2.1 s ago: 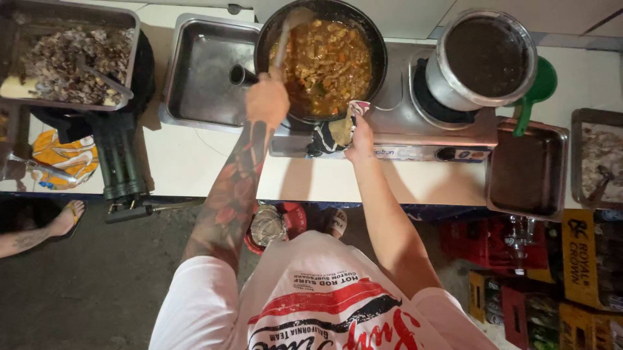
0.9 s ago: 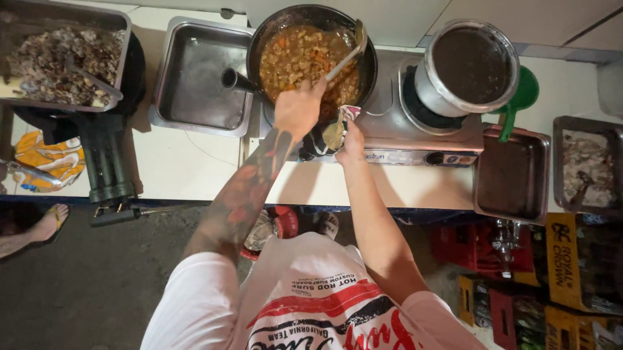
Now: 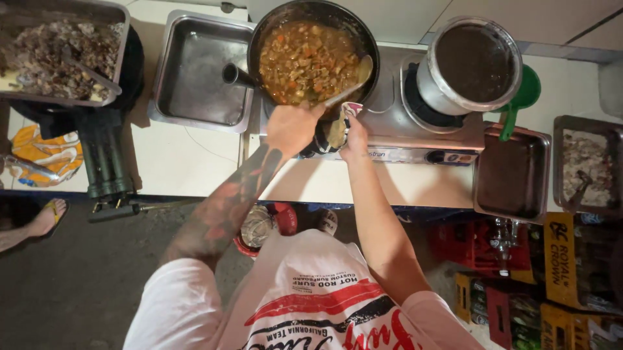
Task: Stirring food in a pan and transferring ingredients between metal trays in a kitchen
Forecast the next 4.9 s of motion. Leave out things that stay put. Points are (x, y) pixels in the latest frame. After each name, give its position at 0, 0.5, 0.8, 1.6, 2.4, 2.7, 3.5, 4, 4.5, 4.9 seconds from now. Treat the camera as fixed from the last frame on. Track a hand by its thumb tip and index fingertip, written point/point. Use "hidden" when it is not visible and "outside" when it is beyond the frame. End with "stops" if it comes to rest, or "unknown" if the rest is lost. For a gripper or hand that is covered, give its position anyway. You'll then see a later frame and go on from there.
long metal spatula: (336, 98) (277, 94) (292, 97) (290, 90) (278, 87) (292, 93) (289, 74) (278, 81) stops
round patterned cloth pot holder: (337, 129) (334, 132) (335, 132) (333, 130) (333, 131) (333, 131) (334, 131) (333, 134) (311, 149) (316, 149)
left hand: (309, 121)/(320, 113) (256, 134)/(259, 119) (269, 136)/(276, 112) (278, 141)/(276, 112) (277, 128)/(272, 115) (280, 141)/(279, 112) (276, 122)/(280, 98) (319, 153)/(314, 139) (334, 166)/(326, 173) (333, 166)/(327, 168)
right hand: (344, 107)/(338, 111) (344, 108)/(339, 113) (344, 109)/(341, 113) (344, 109)/(339, 114) (343, 107)/(337, 113) (344, 107)/(338, 112) (342, 108)/(341, 110) (341, 114)/(336, 118) (324, 146)/(314, 148) (334, 150)/(320, 149)

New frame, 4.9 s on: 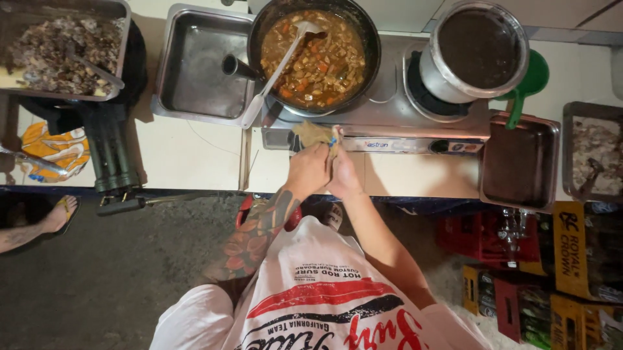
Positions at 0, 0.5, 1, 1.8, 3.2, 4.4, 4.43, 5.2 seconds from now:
long metal spatula: (276, 73) (276, 73) (276, 73) (276, 73) (276, 73) (272, 75) (274, 78) (305, 69)
round patterned cloth pot holder: (314, 139) (338, 150) (335, 147) (435, 67) (367, 160) (389, 173) stops
left hand: (332, 155)/(325, 158) (335, 160)/(330, 154) (345, 177)/(339, 144) (442, 79)/(428, 58) (324, 135)/(314, 114) (289, 126)/(278, 119) (290, 124)/(280, 119) (317, 92)/(310, 85)
right hand: (332, 139)/(318, 139) (349, 137)/(335, 140) (347, 137)/(332, 142) (454, 123)/(447, 119) (360, 174)/(368, 153) (385, 181)/(387, 169) (385, 180)/(388, 169) (382, 187)/(381, 171)

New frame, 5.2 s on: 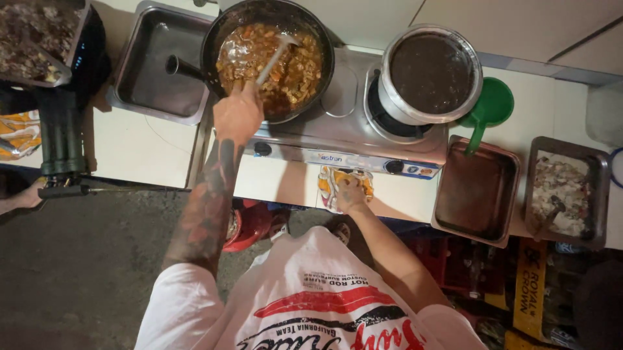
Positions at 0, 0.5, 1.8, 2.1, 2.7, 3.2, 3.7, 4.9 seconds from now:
long metal spatula: (263, 76) (264, 96) (255, 94) (236, 116) (265, 103) (241, 106) (244, 119) (244, 119)
round patterned cloth pot holder: (345, 189) (343, 185) (343, 187) (342, 187) (341, 186) (339, 187) (294, 180) (287, 185)
left hand: (259, 100)/(254, 93) (245, 124)/(249, 117) (245, 127)/(248, 116) (223, 157)/(222, 148) (254, 137)/(255, 127) (239, 146)/(230, 126) (281, 203)/(278, 195) (136, 237)/(139, 235)
right hand: (338, 202)/(340, 185) (335, 205)/(341, 185) (337, 198)/(342, 185) (337, 198)/(341, 184) (335, 196)/(340, 183) (332, 197)/(338, 185) (298, 204)/(296, 190) (196, 175)/(200, 171)

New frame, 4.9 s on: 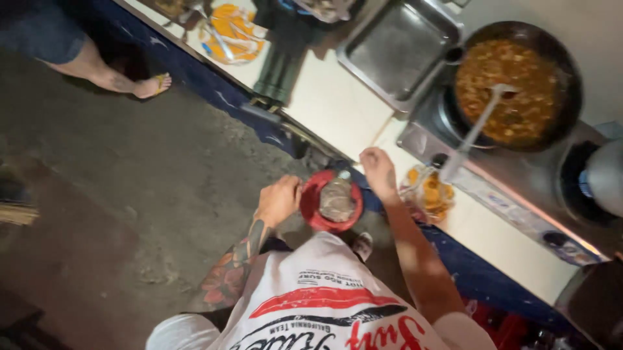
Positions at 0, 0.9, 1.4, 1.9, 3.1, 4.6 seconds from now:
left hand: (301, 190)/(299, 188) (253, 113)/(250, 110) (261, 120)/(256, 122) (262, 117)/(260, 120) (261, 117)/(260, 120) (243, 109)/(238, 107)
right hand: (361, 154)/(363, 151) (286, 115)/(290, 117) (274, 113)/(278, 116) (270, 109)/(271, 110) (267, 105)/(266, 109) (280, 110)/(283, 117)

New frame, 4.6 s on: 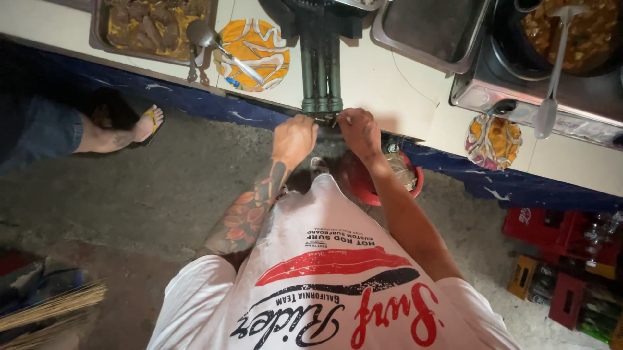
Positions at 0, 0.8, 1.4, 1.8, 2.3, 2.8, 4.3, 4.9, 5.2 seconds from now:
left hand: (316, 128)/(309, 127) (314, 127)/(312, 127) (313, 127)/(312, 126) (313, 125)/(312, 126) (312, 126)/(312, 126) (313, 126)/(313, 125) (361, 40)/(364, 41) (379, 19)/(381, 9) outside/(394, 2)
right hand: (341, 112)/(345, 118) (340, 114)/(342, 115) (332, 121)/(340, 126) (330, 120)/(341, 124) (332, 121)/(340, 125) (331, 120)/(341, 125) (389, 0)/(384, 8) (394, 7)/(387, 11) (396, 21)/(391, 18)

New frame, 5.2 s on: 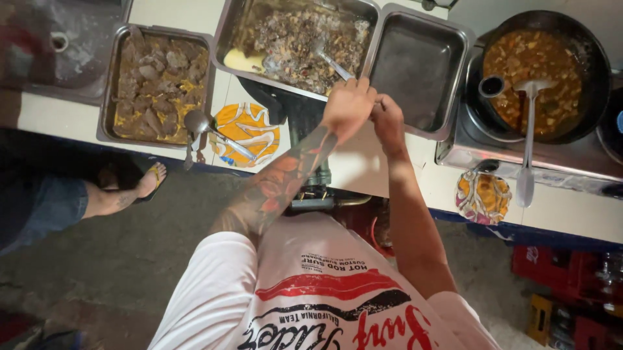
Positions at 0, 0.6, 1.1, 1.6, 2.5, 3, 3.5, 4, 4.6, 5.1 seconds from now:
flat-handled metal serving spoon: (338, 68) (336, 67) (334, 67) (328, 56) (336, 70) stops
left hand: (369, 95)/(367, 97) (370, 94)/(369, 92) (372, 88)/(371, 92) (356, 78)/(360, 71) (335, 95)/(337, 98) (248, 146)/(237, 146) (296, 123)/(289, 121) (317, 131)/(311, 132) (288, 147)/(284, 148) (316, 151)/(310, 147)
right hand: (373, 105)/(369, 102) (358, 108)/(361, 101) (351, 111)/(354, 113) (350, 106)/(355, 114) (357, 103)/(359, 112) (363, 103)/(370, 100) (348, 92)/(362, 84) (348, 89)/(360, 83) (382, 88)/(386, 92) (363, 121)/(368, 120)

